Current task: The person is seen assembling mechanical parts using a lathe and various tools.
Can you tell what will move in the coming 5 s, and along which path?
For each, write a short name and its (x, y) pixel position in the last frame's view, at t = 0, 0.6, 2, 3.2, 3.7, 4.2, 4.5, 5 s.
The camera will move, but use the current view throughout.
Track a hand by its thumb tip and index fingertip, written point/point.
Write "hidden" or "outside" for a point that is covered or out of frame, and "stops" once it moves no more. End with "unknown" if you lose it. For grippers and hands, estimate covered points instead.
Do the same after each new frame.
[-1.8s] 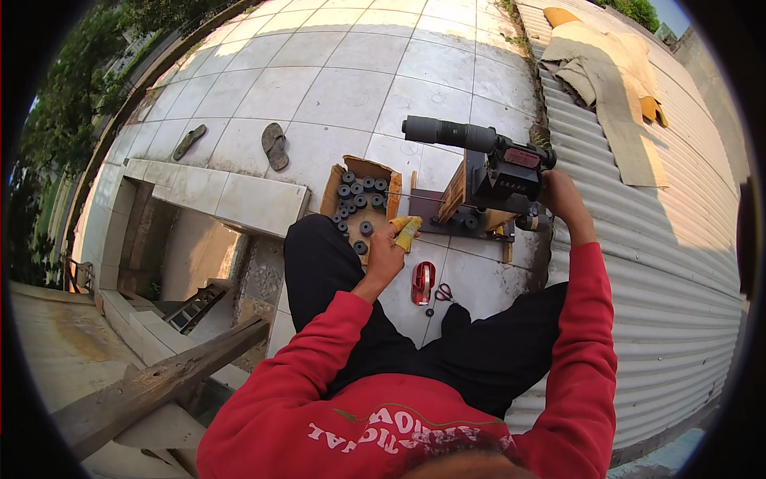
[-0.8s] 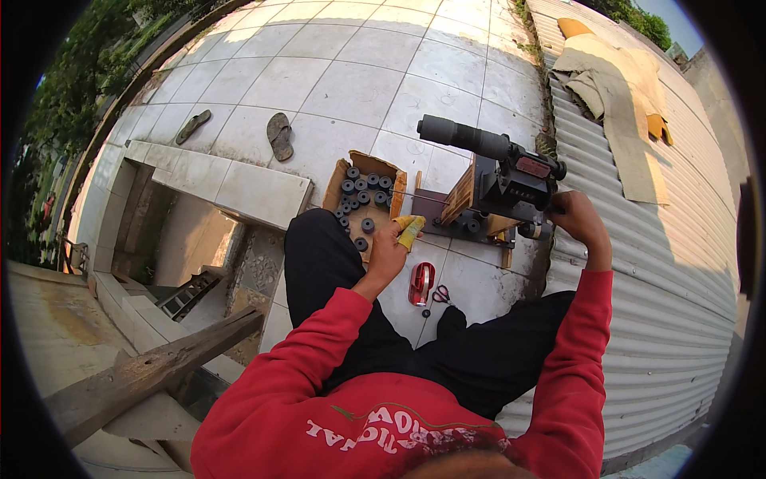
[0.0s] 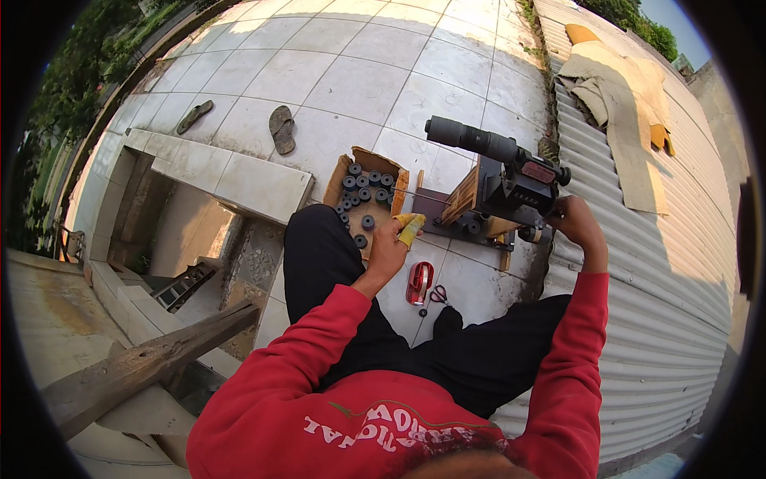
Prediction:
black hand crank: (559, 194) (565, 175) (561, 192) (567, 223) (567, 223) (567, 223) (567, 223) hidden
left hand: (416, 228)/(420, 219) (414, 228)/(419, 219) (451, 179)/(446, 158) (411, 261)/(405, 249) (407, 134)/(398, 109) (412, 136)/(402, 110) (417, 151)/(405, 124) (405, 244)/(407, 232)
right hand: (551, 220)/(552, 212) (566, 179)/(561, 157) (543, 202)/(545, 195) (534, 228)/(544, 207) (538, 238)/(548, 220) (532, 235)/(540, 217) (509, 241)/(511, 228) (427, 140)/(417, 120)

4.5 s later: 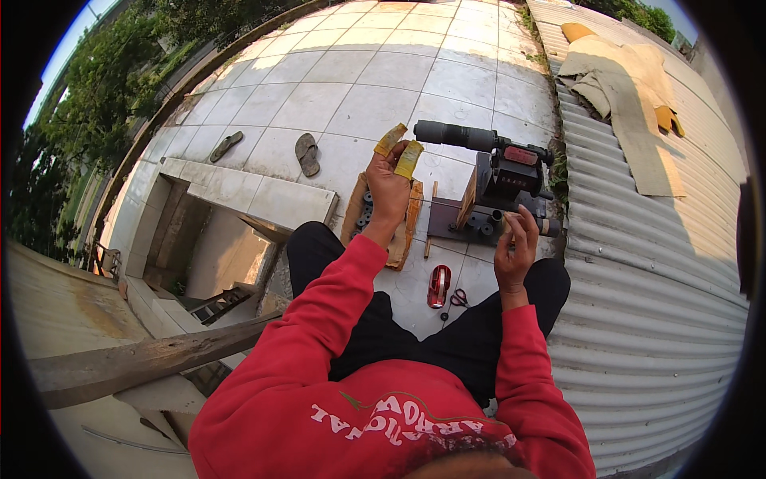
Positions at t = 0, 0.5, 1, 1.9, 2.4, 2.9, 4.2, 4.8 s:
left hand: (413, 154)/(401, 133) (419, 246)/(421, 236) (437, 249)/(441, 241) (428, 131)/(436, 114) (422, 129)/(433, 124) (430, 124)/(433, 129) (335, 219)/(340, 213) (366, 254)/(366, 244)
right hand: (510, 230)/(508, 215) (418, 142)/(407, 126) (416, 140)/(416, 136) (422, 183)/(421, 178) (425, 172)/(424, 168) (429, 168)/(428, 163) (483, 287)/(483, 283) (462, 296)/(464, 293)

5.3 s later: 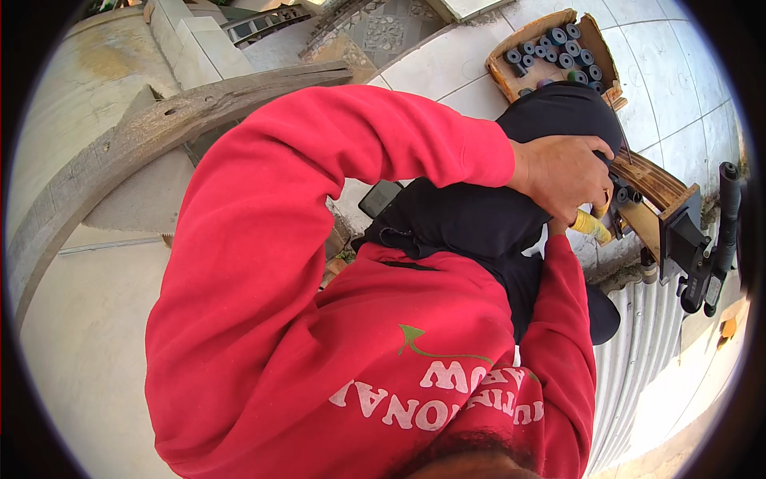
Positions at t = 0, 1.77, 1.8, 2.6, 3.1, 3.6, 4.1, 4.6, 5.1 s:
red-handled scissors: hidden hidden hidden (660, 229) (707, 233) (702, 220) (706, 220) (705, 215) (692, 203)
left hand: (588, 223)/(596, 214) (584, 242)/(592, 239) (583, 242)/(590, 237) (567, 204)/(572, 195) (534, 144)/(535, 138) (522, 134)/(527, 130) stops
right hand: (551, 197)/(558, 194) (556, 191)/(564, 184) (555, 192)/(563, 185) (626, 206)/(646, 206) (666, 188)/(687, 201) (665, 184)/(685, 198) (672, 185)/(692, 199) (674, 182)/(694, 195) (664, 176)/(686, 192)

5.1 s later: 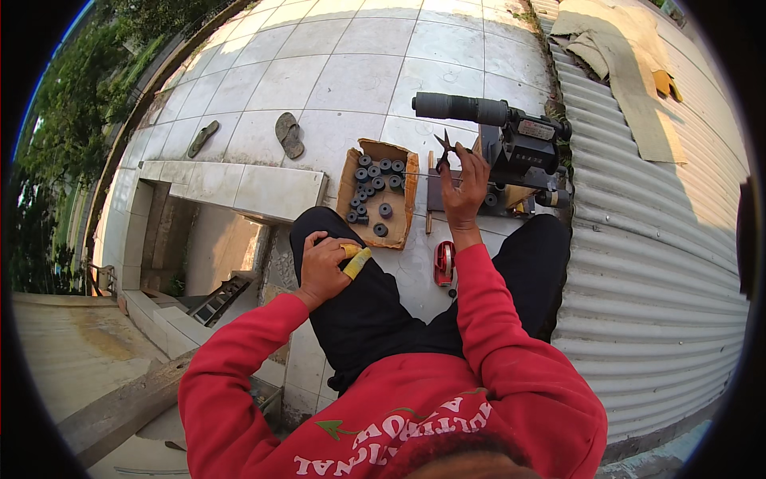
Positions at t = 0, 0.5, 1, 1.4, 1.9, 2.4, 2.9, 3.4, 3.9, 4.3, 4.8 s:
red-handled scissors: (445, 151) (464, 253) (462, 267) stops
small spindle nut: (414, 103) (414, 103) (414, 103) (420, 104) (429, 103) (437, 102) (430, 101) (432, 104) (432, 105) (450, 175) (460, 232)
left hand: (358, 259)/(361, 255) (364, 249)/(363, 238) (452, 196)/(455, 178) (465, 126)/(458, 110) (450, 114)/(448, 101) (445, 111)/(445, 101) (449, 117)/(444, 103) (451, 120)/(448, 100) (450, 119)/(442, 105) (457, 141)/(451, 125) (382, 246)/(383, 232)
right hand: (448, 163)/(459, 146) (462, 247)/(470, 249) (468, 258)/(473, 256) (422, 101)/(433, 91) (425, 101)/(430, 87) (411, 104)/(428, 99) (406, 106)/(420, 98) (409, 103)/(422, 92) (409, 107)/(424, 94) (384, 105)/(403, 91) (458, 231)/(467, 234)

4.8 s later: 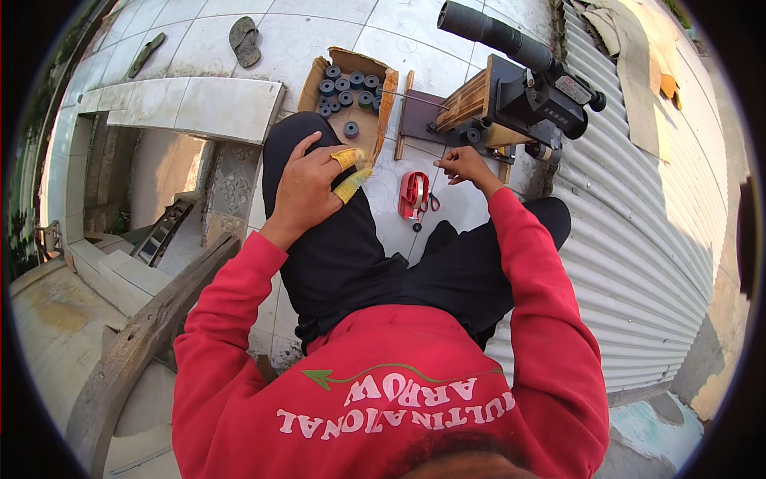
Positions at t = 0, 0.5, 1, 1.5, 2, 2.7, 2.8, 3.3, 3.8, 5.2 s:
thick dark grey thread spool: (534, 55) (534, 55) (534, 55) (534, 55) (522, 48) (433, 9) outside (467, 106) (501, 244) (497, 235)
light grey thread spool: (463, 22) (463, 22) (463, 22) (463, 22) (454, 19) (350, 0) (316, 4) (302, 133) (463, 219) (533, 255)
slim dark thread spool: (502, 37) (502, 37) (502, 37) (502, 37) (498, 37) (397, 2) outside (330, 130) (461, 236) (484, 272)
left hand: (358, 177)/(362, 160) (350, 176)/(350, 162) (352, 171)/(351, 152) (397, 13)/(403, 4) (440, 12)/outside outside (320, 6)/outside (285, 134)/(301, 112) (429, 209)/(438, 184) (469, 277)/(477, 215)
right hand: (437, 164)/(446, 168) (442, 139)/(448, 137) (441, 145)/(446, 144) (516, 81)/(541, 46) (513, 65)/(509, 27) (428, 24)/outside (399, 10)/outside (505, 91)/(448, 92) (529, 240)/(504, 215) (495, 240)/(506, 229)

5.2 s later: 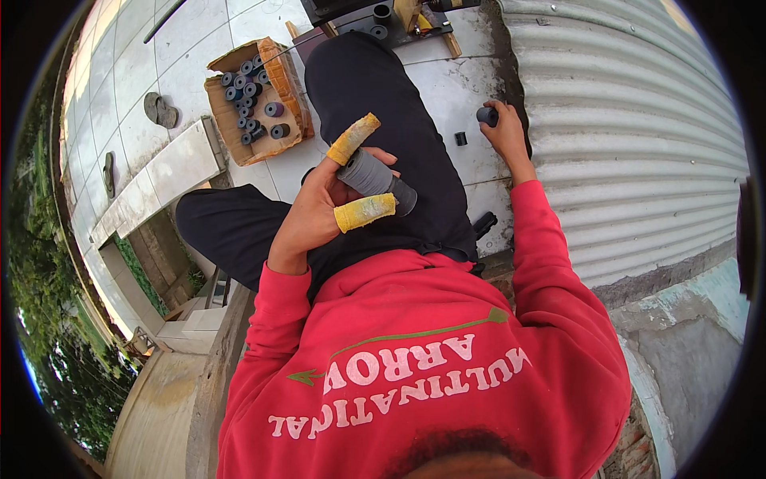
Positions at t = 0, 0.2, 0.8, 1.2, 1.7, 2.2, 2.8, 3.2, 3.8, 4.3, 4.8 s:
light grey thread spool: (367, 175) (393, 172) (421, 173) (477, 148) (480, 134) (490, 123) stops
slim dark thread spool: (401, 198) (420, 199) (421, 193) (422, 189) (408, 185) (409, 178) (413, 164) (402, 160) (420, 168) (467, 144) (495, 135)
small black spool: (461, 139) (461, 139) (461, 139) (461, 139) (461, 139) (461, 139) (460, 138) (444, 157) (378, 332) (475, 181) (497, 150)
left hand: (390, 209)/(376, 128) (408, 210)/(396, 130) (431, 215)/(433, 156) (433, 210)/(426, 159) (424, 204)/(415, 153) (414, 193)/(388, 124) (389, 166)/(375, 115) (386, 167)/(365, 115) (426, 186)/(403, 118) (452, 170)/(433, 108) (225, 166)/(210, 146)
right hand: (487, 123)/(492, 104) (482, 109)/(488, 93) (457, 178)/(460, 146) (505, 155)/(475, 132) (478, 133)/(484, 129) (490, 135)/(505, 122) (456, 133)/(464, 121) (486, 125)/(471, 102) (470, 172)/(456, 145) (463, 160)/(475, 142) (484, 137)/(503, 136)

